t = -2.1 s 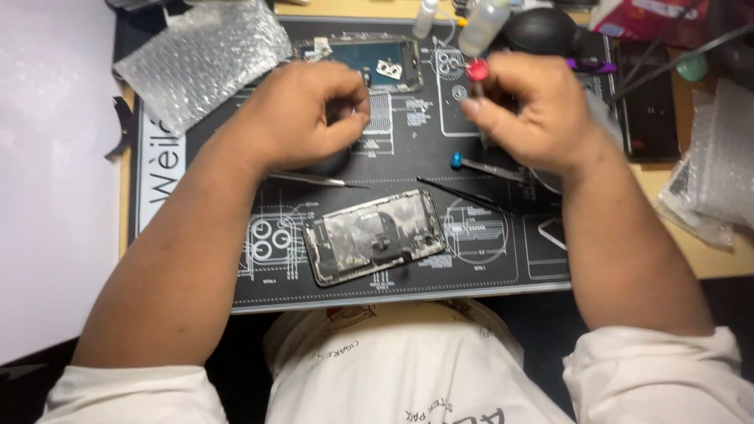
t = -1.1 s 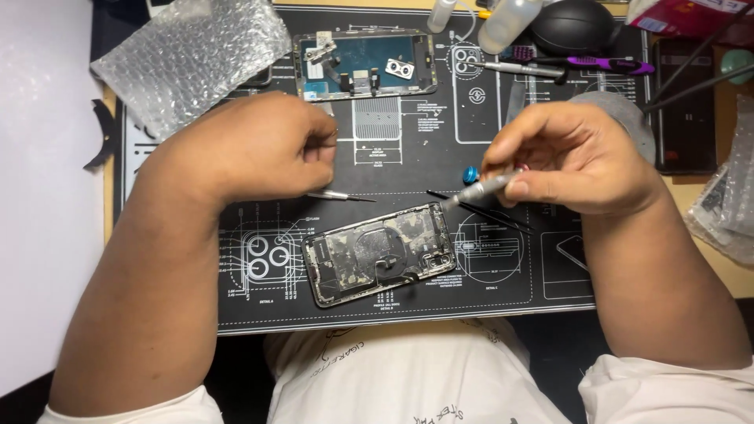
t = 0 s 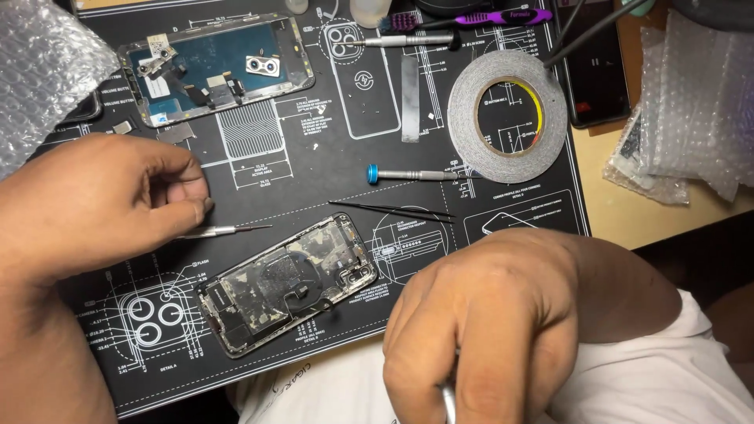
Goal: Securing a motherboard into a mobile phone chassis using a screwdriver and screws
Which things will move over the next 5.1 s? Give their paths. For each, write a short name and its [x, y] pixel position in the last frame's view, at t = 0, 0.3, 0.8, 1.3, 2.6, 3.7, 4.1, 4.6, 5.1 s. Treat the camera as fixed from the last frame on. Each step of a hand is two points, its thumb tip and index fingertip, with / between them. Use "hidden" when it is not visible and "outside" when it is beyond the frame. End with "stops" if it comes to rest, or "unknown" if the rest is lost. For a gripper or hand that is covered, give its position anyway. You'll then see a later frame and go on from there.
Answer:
red-capped silver screwdriver: [449, 403] [446, 409] [466, 413] [470, 410] [446, 73] [426, 62] [415, 41] [412, 51] [410, 58]
left hand: [189, 210]/[192, 215] [189, 209]/[188, 215] [191, 210]/[192, 211] [191, 210]/[189, 214] [169, 215]/[169, 224] [164, 218]/[160, 229] [162, 213]/[155, 225] [169, 214]/[160, 224] [167, 211]/[165, 223]
right hand: [533, 415]/outside [527, 410]/outside [546, 417]/outside [527, 400]/outside [452, 42]/[450, 52] [385, 83]/[390, 75] [383, 62]/[386, 60] [381, 72]/[384, 63] [382, 74]/[382, 68]

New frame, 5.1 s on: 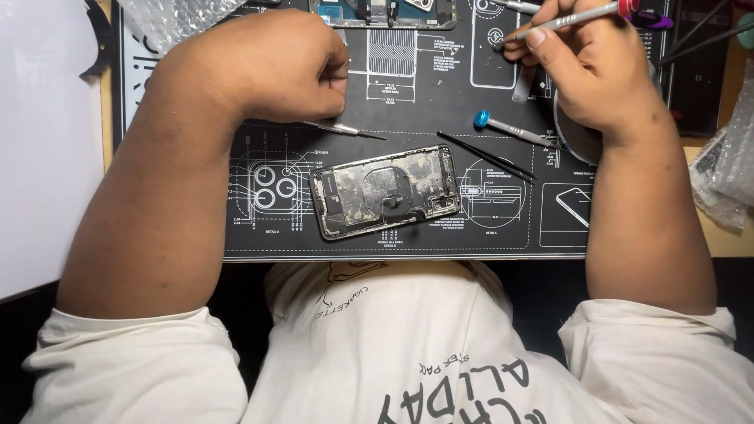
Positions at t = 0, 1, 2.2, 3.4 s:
red-capped silver screwdriver: [568, 21] [566, 25] [556, 25] [539, 30]
left hand: [326, 97]/[318, 109] [328, 95]/[325, 99] [333, 90]/[330, 84] [337, 93]/[330, 82]
right hand: [536, 30]/[536, 26] [540, 33]/[545, 26] [539, 30]/[518, 37] [541, 29]/[522, 36]

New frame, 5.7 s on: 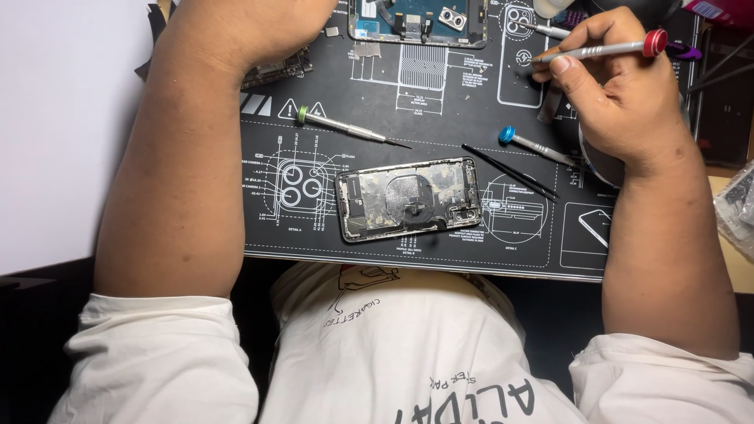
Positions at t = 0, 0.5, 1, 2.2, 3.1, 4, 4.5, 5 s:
red-capped silver screwdriver: [598, 51] [596, 54] [594, 62] [591, 65] [589, 61] [583, 63] [588, 62] [592, 62]
right hand: [558, 58]/[571, 50] [554, 60]/[569, 52] [553, 68]/[567, 58] [552, 69]/[564, 60] [555, 68]/[563, 57] [549, 71]/[556, 62] [551, 68]/[560, 58] [554, 68]/[566, 56]

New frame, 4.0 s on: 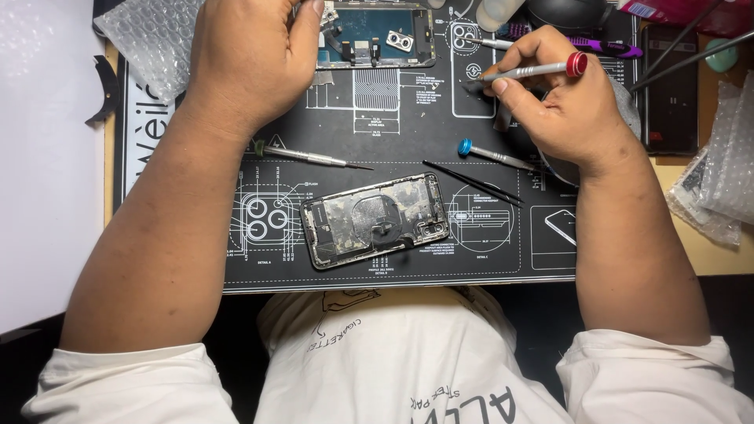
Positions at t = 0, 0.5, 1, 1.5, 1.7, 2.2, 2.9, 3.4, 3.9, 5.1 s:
red-capped silver screwdriver: [528, 71] [532, 70] [536, 69] [537, 67] [540, 66] [552, 69] [546, 81] [539, 84] [534, 85] [518, 96]
left hand: [313, 2]/[278, 37] [332, 17]/[312, 35] [332, 17]/[293, 45] [339, 13]/[285, 52] [343, 15]/[282, 61] [365, 107]/[363, 107] [270, 84]/[266, 85] [233, 128]/[237, 99] [225, 120]/[237, 93] [362, 263]/[352, 202]
right hand: [498, 81]/[503, 71] [498, 78]/[505, 68] [502, 78]/[511, 66] [505, 75]/[511, 63] [518, 74]/[521, 63] [524, 80]/[529, 63] [518, 102]/[523, 76] [513, 110]/[512, 74] [510, 121]/[513, 74] [530, 116]/[503, 94]

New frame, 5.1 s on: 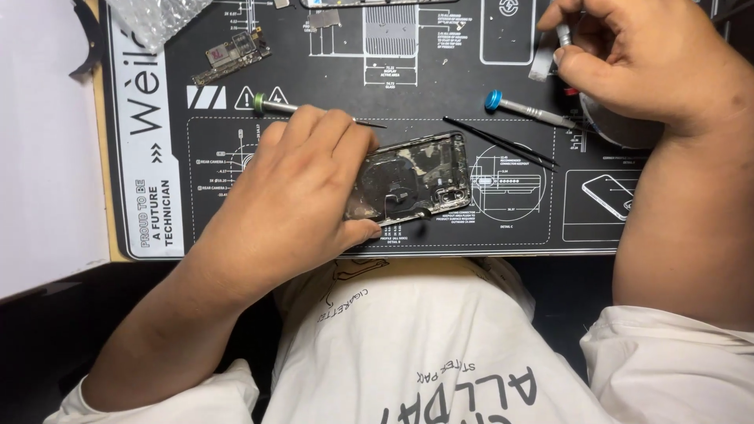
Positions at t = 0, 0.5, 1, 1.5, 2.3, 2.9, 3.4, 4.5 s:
red-capped silver screwdriver: [564, 38] [562, 46] [562, 52] [560, 55] [559, 57] [561, 59] [561, 55] [559, 34]
open phone chassis: [395, 186] [412, 208] [409, 203] [407, 195] [403, 190] [420, 212] [419, 209] [447, 186]
left hand: [374, 232]/[364, 166] [397, 235]/[388, 193] [398, 222]/[384, 189] [403, 218]/[369, 182] [392, 214]/[379, 168] [378, 221]/[394, 194] [409, 244]/[393, 192] [442, 173]/[438, 177]
right hand: [577, 63]/[545, 36] [566, 62]/[593, 84] [561, 61]/[581, 93] [558, 63]/[581, 94] [562, 61]/[581, 83] [564, 61]/[585, 85] [565, 61]/[587, 81] [572, 63]/[544, 40]

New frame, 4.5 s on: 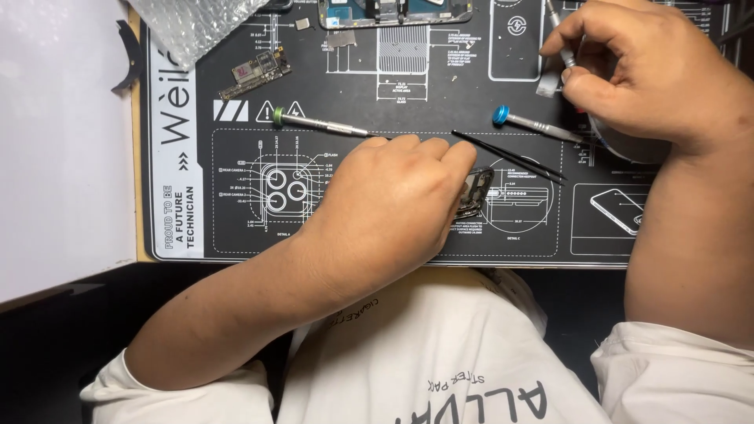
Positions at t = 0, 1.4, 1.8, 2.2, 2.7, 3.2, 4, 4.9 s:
red-capped silver screwdriver: [564, 49] [567, 47] [570, 35] [574, 37] [568, 38] [568, 53] stops
open phone chassis: [454, 194] [388, 197] [407, 191] stops
phone motherboard: [256, 72] [256, 72] [256, 72] [256, 72] [245, 68] [343, 178] [402, 153] [371, 207]
left hand: [448, 181]/[444, 185] [368, 256]/[330, 165] [382, 248]/[353, 156] [273, 104]/[262, 75] [227, 80]/[226, 67] [313, 184]/[315, 163] [386, 148]/[406, 141] [356, 196]/[372, 200]
right hand: [579, 77]/[551, 54] [580, 65]/[557, 49] [586, 63]/[558, 43] [586, 70]/[562, 47] [585, 62]/[560, 40] [464, 142]/[443, 127] [468, 190]/[460, 180] [420, 163]/[428, 158]

